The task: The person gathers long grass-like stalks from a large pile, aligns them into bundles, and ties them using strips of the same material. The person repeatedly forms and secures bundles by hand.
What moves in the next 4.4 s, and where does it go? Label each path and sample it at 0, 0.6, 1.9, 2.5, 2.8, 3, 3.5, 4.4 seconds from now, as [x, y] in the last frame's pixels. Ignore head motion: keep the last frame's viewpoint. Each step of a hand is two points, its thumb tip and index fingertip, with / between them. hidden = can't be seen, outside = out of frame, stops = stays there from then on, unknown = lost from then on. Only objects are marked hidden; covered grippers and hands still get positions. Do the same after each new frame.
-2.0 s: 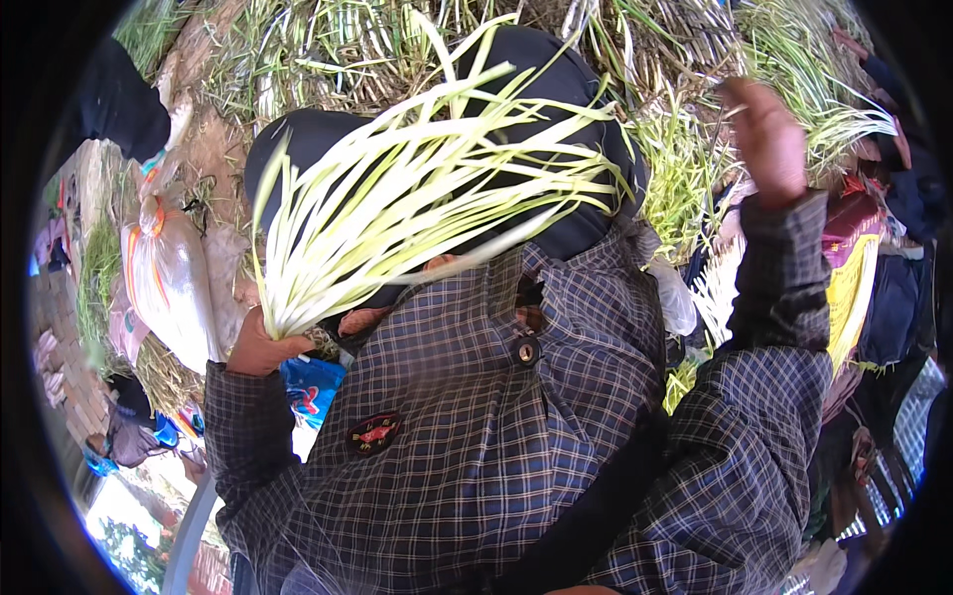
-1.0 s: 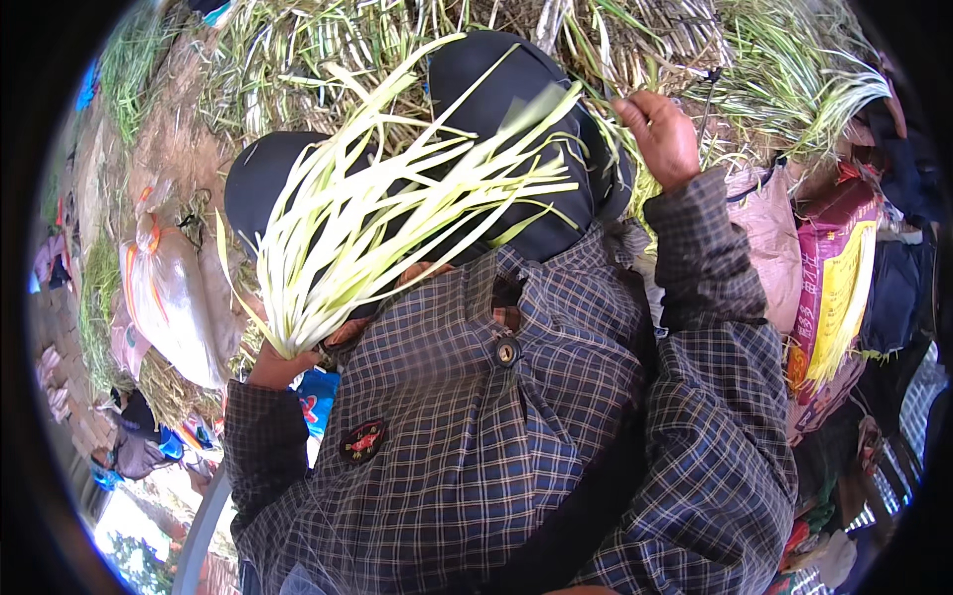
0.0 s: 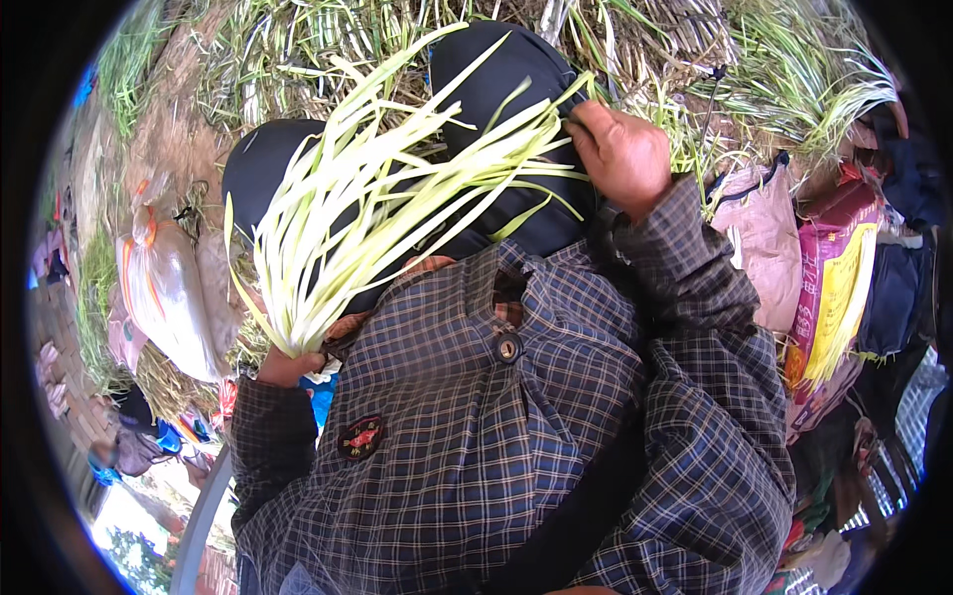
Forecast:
bundle of pale peeled stalks: [357, 223] [353, 226] [306, 244] [223, 267] [271, 234] [295, 235] [283, 229] [164, 243]
left hand: [314, 360]/[315, 309] [319, 363]/[321, 310] [311, 360]/[323, 325] [268, 340]/[275, 290] [312, 322]/[306, 260] [331, 307]/[320, 248] [324, 297]/[309, 239] [190, 265]/[193, 235]
right hand: [572, 130]/[581, 121] [572, 80]/[577, 66] [425, 232]/[417, 216] [474, 305]/[460, 294] [523, 252]/[508, 242] [543, 243]/[538, 233] [590, 338]/[565, 346] [464, 191]/[431, 151]

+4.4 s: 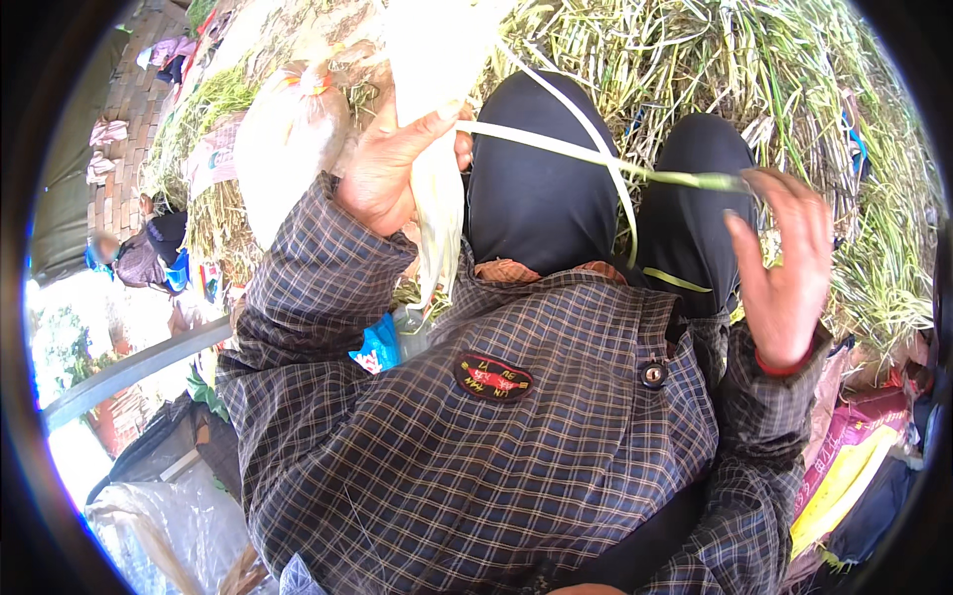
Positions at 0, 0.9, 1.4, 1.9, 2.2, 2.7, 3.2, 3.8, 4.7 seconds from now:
bundle of pale peeled stalks: [432, 74] [615, 174] [590, 53] [631, 210] [598, 238] [522, 249] [563, 246] [527, 262] [510, 215]
left hand: [447, 110]/[457, 94] [580, 267]/[586, 221] [546, 163]/[551, 143] [453, 284]/[464, 260] [418, 312]/[433, 292] [386, 323]/[395, 297] [397, 325]/[406, 303] [408, 332]/[432, 302] [395, 306]/[406, 276]
right hand: [731, 215]/[746, 180] [719, 183]/[721, 177] [683, 266]/[662, 182] [765, 207]/[744, 198] [757, 229]/[743, 226] [762, 255]/[761, 245] [734, 205]/[741, 193] [775, 204]/[778, 197] [752, 159]/[753, 151]

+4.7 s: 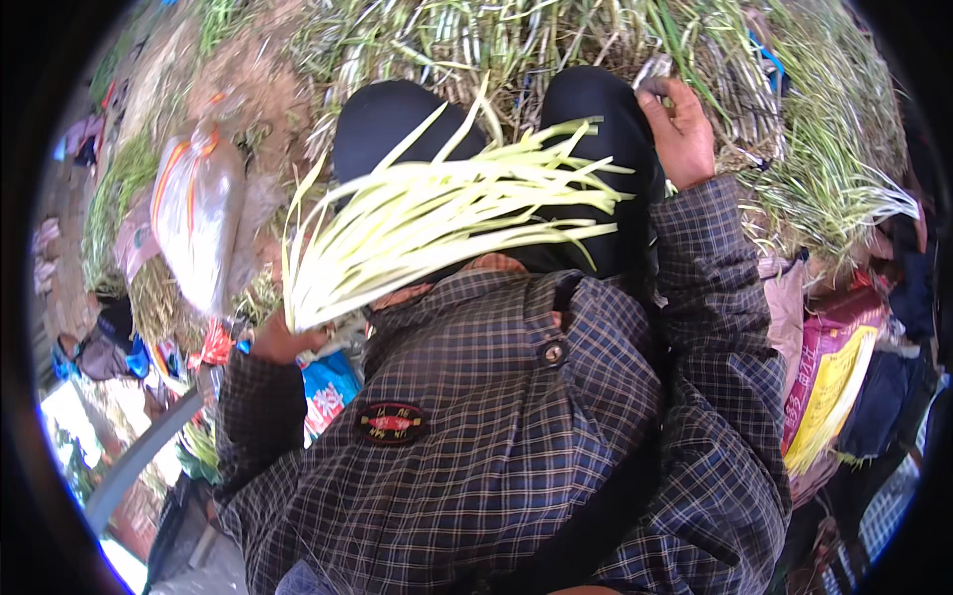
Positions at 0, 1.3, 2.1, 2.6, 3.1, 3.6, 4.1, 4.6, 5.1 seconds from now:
bundle of pale peeled stalks: [410, 223] [320, 211] [320, 234] [325, 234] [343, 215] [358, 217] [379, 262] [375, 281] [169, 262]
left hand: [324, 343]/[327, 311] [304, 326]/[309, 276] [316, 335]/[321, 283] [325, 340]/[335, 276] [350, 320]/[354, 262] [323, 327]/[323, 294] [340, 358]/[331, 341] [330, 366]/[320, 355] [140, 243]/[148, 236]
right hand: [646, 102]/[647, 93] [450, 177]/[428, 163] [393, 226]/[383, 199] [378, 269]/[363, 220] [384, 230]/[384, 212] [751, 75]/[736, 88] [605, 139]/[615, 89] [581, 171]/[591, 162] [431, 282]/[410, 241]

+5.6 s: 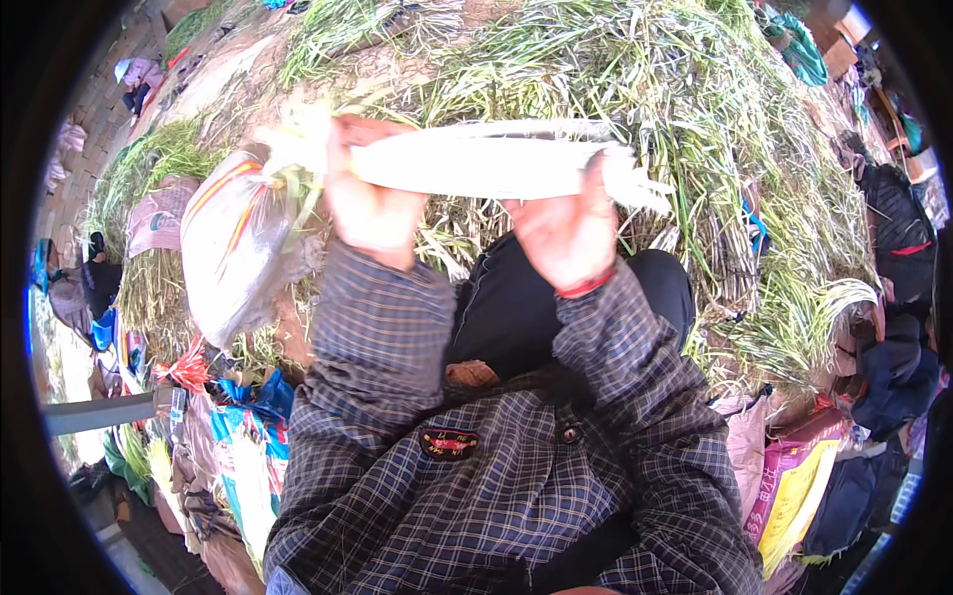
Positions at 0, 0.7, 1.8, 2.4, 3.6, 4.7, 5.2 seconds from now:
bundle of pale peeled stalks: [454, 161] [565, 189] [702, 517] [694, 511] hidden hidden hidden
bunch of unpeeled leafy stalks: hidden hidden hidden hidden [665, 229] [665, 229] [632, 199]
left hand: [332, 122]/[343, 129] [413, 149]/[424, 153] [435, 137]/[442, 138] [494, 113]/[506, 117] [593, 204]/[599, 196] [568, 247]/[567, 243] [609, 242]/[603, 237]
right hand: [606, 160]/[544, 138] [826, 195]/[810, 191] [746, 493]/[750, 491] [673, 488]/[694, 479] [720, 244]/[729, 229] [626, 281]/[626, 258] [623, 227]/[633, 228]

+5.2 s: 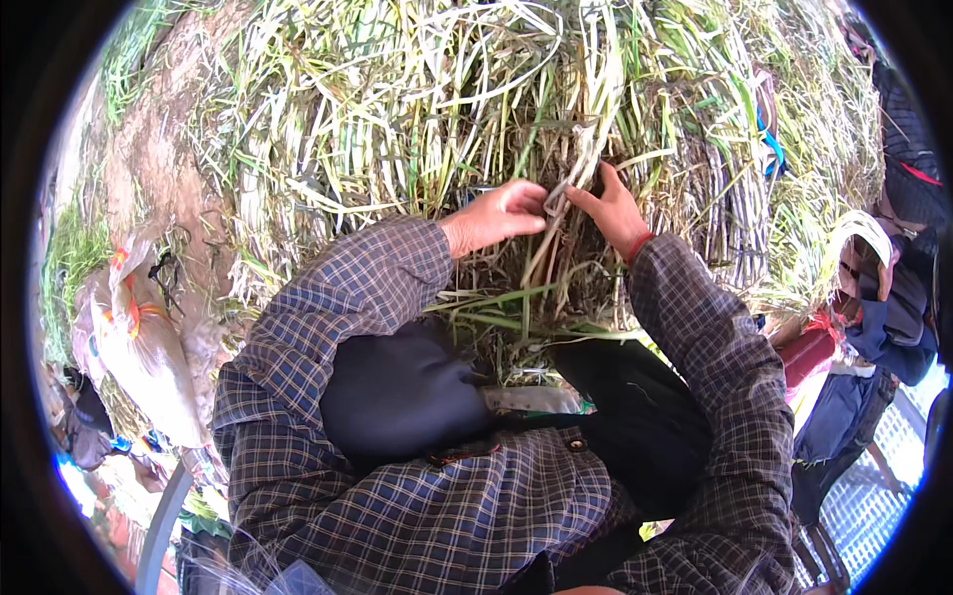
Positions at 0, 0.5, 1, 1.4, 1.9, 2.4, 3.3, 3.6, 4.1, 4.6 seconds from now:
bunch of unpeeled leafy stalks: [578, 164] [545, 139] [619, 153] [653, 177] [601, 195] [673, 308] [583, 157] [479, 192] [458, 193] [441, 187]
left hand: [545, 221]/[538, 192] [550, 231]/[541, 194] [521, 206]/[511, 186] [497, 173]/[461, 147] [504, 170]/[489, 154] [379, 167]/[369, 160] [419, 174]/[409, 144] [454, 205]/[474, 193] [457, 206]/[467, 190] [451, 227]/[460, 207]
right hand: [566, 186]/[585, 169] [525, 196]/[533, 160] [606, 194]/[611, 174] [606, 233]/[614, 182] [574, 244]/[574, 208] [653, 386]/[669, 335] [572, 193]/[575, 173] [490, 242]/[488, 220] [471, 247]/[478, 215] [531, 190]/[522, 185]

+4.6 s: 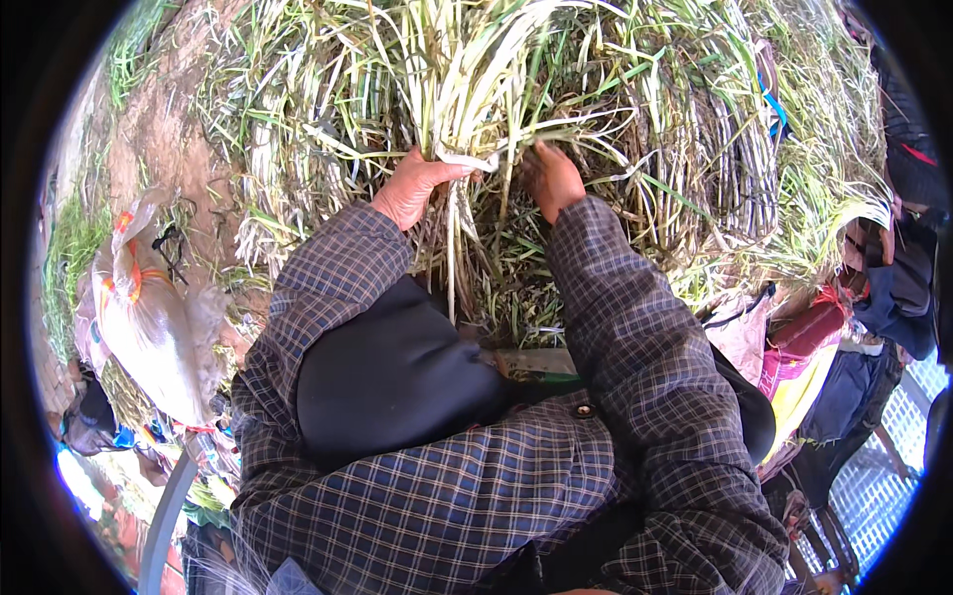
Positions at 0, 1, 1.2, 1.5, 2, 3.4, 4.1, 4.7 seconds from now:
bunch of unpeeled leafy stalks: [454, 126] [409, 104] [383, 89] [346, 94] [371, 91] stops
thick bunch of unpeeled stalks: [677, 164] [661, 123] [671, 131] [662, 125] [638, 127] [621, 133] [623, 133] [630, 135]
left hand: [464, 167]/[472, 150] [448, 120]/[441, 110] [411, 105]/[406, 92] [369, 110]/[346, 103] [398, 114]/[395, 91] [610, 137]/[562, 120] [592, 141]/[580, 117] [594, 130]/[564, 108]
right hand: [541, 142]/[531, 141] [647, 146]/[696, 131] [653, 151]/[704, 143] [643, 160]/[694, 138] [640, 144]/[681, 116] [618, 157]/[630, 130] [654, 161]/[668, 123] [656, 157]/[677, 129]

